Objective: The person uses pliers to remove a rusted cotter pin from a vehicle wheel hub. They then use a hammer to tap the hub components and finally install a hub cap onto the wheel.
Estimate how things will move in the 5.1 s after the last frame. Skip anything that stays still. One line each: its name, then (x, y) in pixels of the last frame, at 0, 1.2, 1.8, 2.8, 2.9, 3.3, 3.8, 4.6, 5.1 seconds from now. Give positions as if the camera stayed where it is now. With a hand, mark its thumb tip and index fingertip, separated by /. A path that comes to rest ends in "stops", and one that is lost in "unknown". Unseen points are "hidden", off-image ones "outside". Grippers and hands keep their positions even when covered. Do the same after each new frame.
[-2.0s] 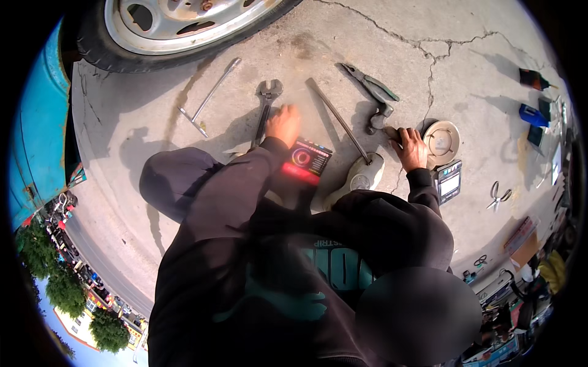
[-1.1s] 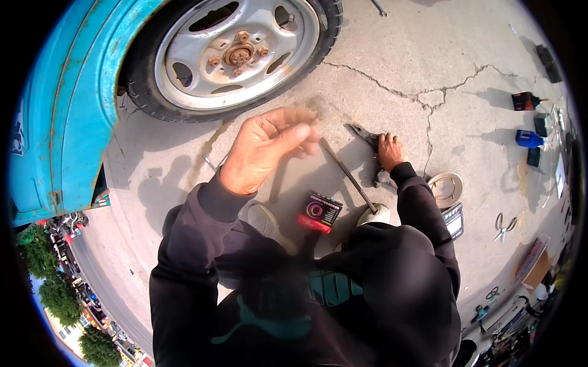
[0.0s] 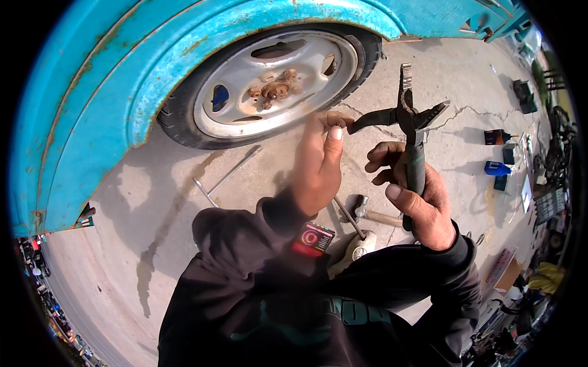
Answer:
pliers with dark grey-green handles: (410, 124) (365, 158) (358, 156) (362, 155) (362, 156) (364, 155) (365, 153) (283, 132) (291, 156)
small rusty cotter pin: hidden hidden (324, 122) (323, 123) (323, 123) (328, 126) (332, 129) (265, 93) (269, 79)
left hand: (337, 128)/(347, 123) (320, 130)/(327, 132) (316, 133)/(318, 126) (319, 135)/(318, 124) (319, 135)/(317, 125) (324, 139)/(322, 130) (328, 142)/(327, 136) (263, 102)/(260, 91) (266, 77)/(263, 71)
right hand: (391, 191)/(379, 156) (356, 188)/(357, 159) (357, 181)/(362, 149) (365, 179)/(372, 159) (367, 179)/(374, 158) (366, 174)/(367, 141) (372, 172)/(376, 147) (270, 163)/(269, 166) (284, 170)/(281, 167)

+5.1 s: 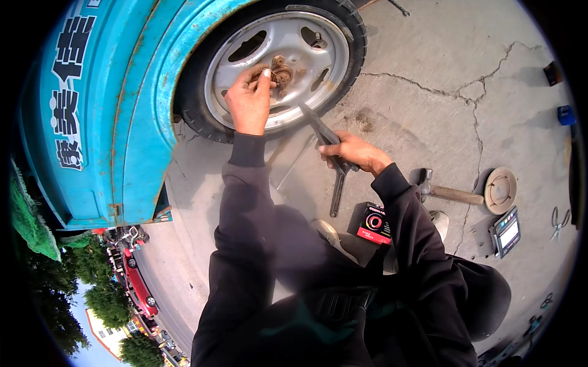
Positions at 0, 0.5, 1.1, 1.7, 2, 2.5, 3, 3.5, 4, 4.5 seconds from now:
pliers with dark grey-green handles: (326, 136) (336, 130) (338, 128) (340, 121) (337, 111) (323, 99) (316, 75) (315, 67) (319, 71) (321, 69)
small rusty cotter pin: (271, 72) (276, 70) (280, 70) (279, 71) (279, 71) (278, 72) (281, 73) stops
left hand: (266, 72)/(265, 68) (273, 73)/(269, 69) (275, 74)/(272, 67) (276, 73)/(271, 67) (275, 74)/(268, 68) (274, 73)/(272, 68) (276, 73)/(275, 65) (276, 70)/(277, 64) (279, 71)/(278, 65) (280, 74)/(277, 67)
right hand: (318, 150)/(320, 149) (329, 144)/(330, 145) (329, 141)/(332, 143) (332, 135)/(334, 138) (328, 127)/(330, 129) (335, 116)/(335, 95) (342, 73)/(334, 58) (342, 59)/(340, 55) (346, 66)/(345, 60) (351, 63)/(344, 56)

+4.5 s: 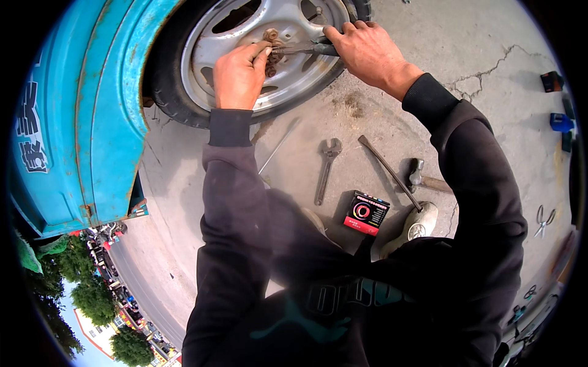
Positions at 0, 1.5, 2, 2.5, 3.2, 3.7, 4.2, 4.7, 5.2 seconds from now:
pliers with dark grey-green handles: (314, 48) (326, 41) (329, 36) (317, 38) (321, 49) (317, 53) (325, 58) (326, 16) (335, 66)
left hand: (268, 51)/(265, 44) (246, 63)/(243, 55) (218, 61)/(215, 51) (212, 71)/(205, 59) (205, 70)/(200, 57) (219, 66)/(214, 56) (226, 66)/(219, 56) (216, 65)/(209, 57) (212, 66)/(207, 56)
right hand: (348, 43)/(342, 35) (347, 68)/(354, 55) (359, 44)/(341, 15) (349, 44)/(344, 21) (348, 52)/(348, 42) (346, 64)/(348, 54) (346, 79)/(347, 59) (346, 50)/(342, 28) (364, 65)/(359, 53)

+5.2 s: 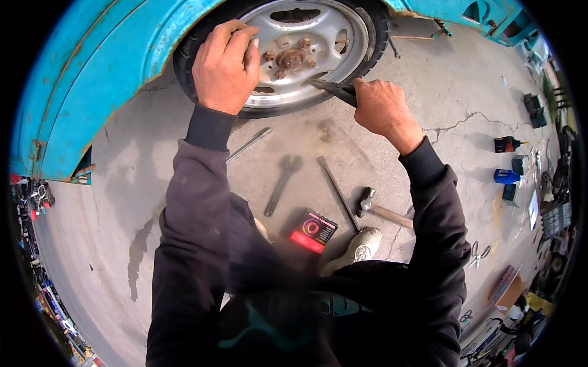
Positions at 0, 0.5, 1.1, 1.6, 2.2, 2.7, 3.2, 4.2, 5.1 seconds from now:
pliers with dark grey-green handles: (338, 90) (352, 38) (333, 67) (324, 65) (354, 48) (333, 70) (362, 69) (319, 83) (311, 93)
left hand: (250, 43)/(253, 33) (246, 42)/(249, 32) (245, 37)/(248, 26) (248, 35)/(251, 26) (248, 36)/(251, 26) (245, 42)/(247, 31) (253, 47)/(255, 35) (264, 61)/(261, 53) (311, 89)/(314, 102)
right hand: (362, 97)/(362, 87) (368, 69)/(373, 58) (350, 92)/(358, 77) (344, 88)/(354, 75) (339, 85)/(354, 71) (341, 92)/(348, 74) (335, 83)/(349, 81) (287, 108)/(291, 113) (314, 98)/(300, 112)

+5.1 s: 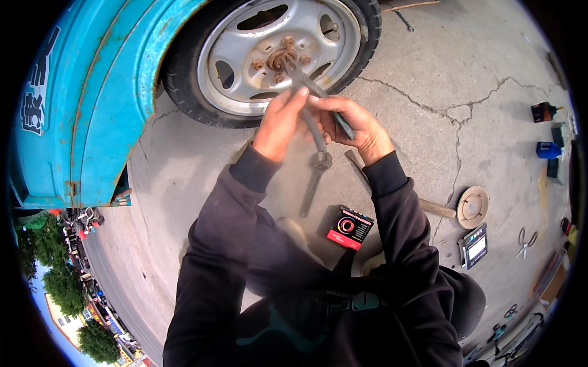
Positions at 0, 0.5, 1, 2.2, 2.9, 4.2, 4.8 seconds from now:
pliers with dark grey-green handles: (308, 92) (295, 96) (298, 95) (305, 93) (314, 101) (305, 122) (305, 87)
ball-peen hammer with wooden handle: (429, 206) (429, 206) (418, 204) (287, 59) (300, 51) (371, 127) (372, 160)
left hand: (304, 88)/(314, 100) (284, 80)/(315, 97) (308, 90)/(318, 101) (315, 97)/(324, 103) (327, 105)/(338, 108) (318, 123)/(328, 126) (320, 89)/(331, 95)
right hand: (311, 96)/(302, 113) (315, 119)/(316, 134) (413, 210)/(422, 198) (299, 59)/(323, 79) (306, 49)/(330, 70) (362, 124)/(375, 129) (322, 140)/(338, 99)

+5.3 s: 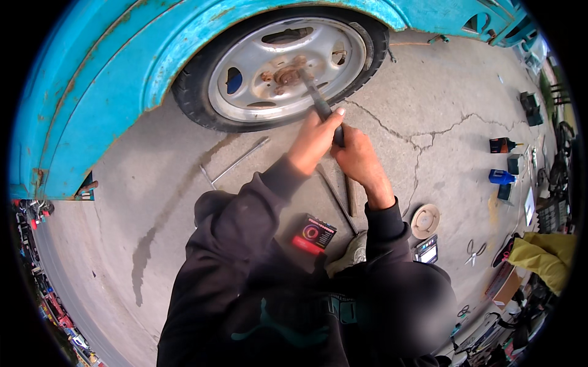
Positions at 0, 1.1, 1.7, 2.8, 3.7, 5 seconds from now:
pliers with dark grey-green handles: (321, 104) (332, 92) (330, 95) (324, 89) (322, 86) (312, 87)
left hand: (340, 109)/(340, 112) (346, 91)/(352, 99) (342, 88)/(350, 98) (340, 92)/(343, 89) (340, 86)/(340, 83) (325, 78)/(337, 87)
right hand: (333, 148)/(333, 133) (353, 127)/(349, 122) (339, 125)/(343, 127) (343, 114)/(347, 98) (346, 106)/(348, 89) (339, 120)/(345, 93)

